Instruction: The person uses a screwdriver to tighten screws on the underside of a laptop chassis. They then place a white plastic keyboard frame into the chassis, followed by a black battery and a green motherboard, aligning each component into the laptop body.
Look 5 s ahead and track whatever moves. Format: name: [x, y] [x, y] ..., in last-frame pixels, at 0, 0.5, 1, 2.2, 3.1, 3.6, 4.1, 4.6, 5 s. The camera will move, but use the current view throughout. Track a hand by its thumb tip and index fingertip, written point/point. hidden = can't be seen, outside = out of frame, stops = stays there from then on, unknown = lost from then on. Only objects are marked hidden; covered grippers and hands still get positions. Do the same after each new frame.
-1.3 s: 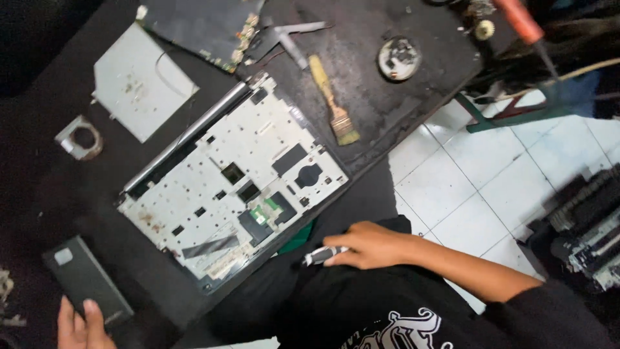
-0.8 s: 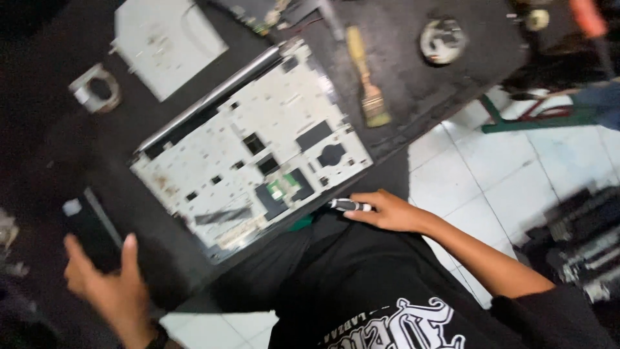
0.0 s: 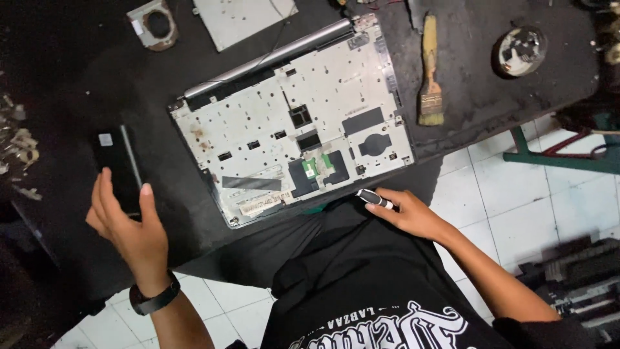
green laptop motherboard with black backing: outside outside outside outside [324, 103] [326, 105] [325, 106] [324, 108] [334, 103]
silver and black screwdriver: [375, 199] [374, 199] [375, 201] outside [365, 166] [362, 168] [357, 166] [359, 136] [328, 196]
left hand: [142, 189]/[107, 172] [140, 190]/[106, 173] [142, 193]/[110, 174] [273, 172]/[264, 146] [272, 170]/[269, 151] [273, 169]/[271, 152] [273, 169]/[271, 152] [269, 167]/[265, 151] [267, 167]/[264, 153]
right hand: [368, 204]/[375, 213] [368, 207]/[371, 214] [368, 208]/[364, 213] outside [368, 121]/[383, 133] [368, 129]/[381, 140] [367, 130]/[379, 140] [358, 116]/[366, 123] [324, 181]/[334, 182]

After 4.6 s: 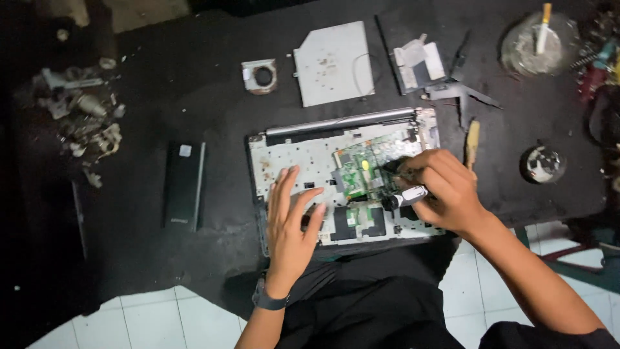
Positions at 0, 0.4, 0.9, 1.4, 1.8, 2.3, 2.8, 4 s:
green laptop motherboard with black backing: [380, 167] [387, 164] [387, 164] [387, 158] [391, 146] [400, 138] [414, 106] [445, 59]
silver and black screwdriver: [407, 197] [364, 243] [420, 155] [421, 164] [418, 179] [418, 182] [439, 139] [508, 55]
left hand: [323, 205]/[323, 190] [323, 204]/[322, 191] [294, 201]/[298, 195] [282, 207]/[285, 199] [291, 207]/[295, 199] [294, 208]/[296, 197] [292, 208]/[296, 198] [298, 204]/[301, 197]
right hand: [409, 180]/[414, 187] [363, 228]/[373, 232] [391, 186]/[434, 167] [401, 188]/[433, 160] [407, 186]/[439, 175] [437, 157]/[447, 170] [475, 118]/[476, 128] [514, 35]/[494, 43]

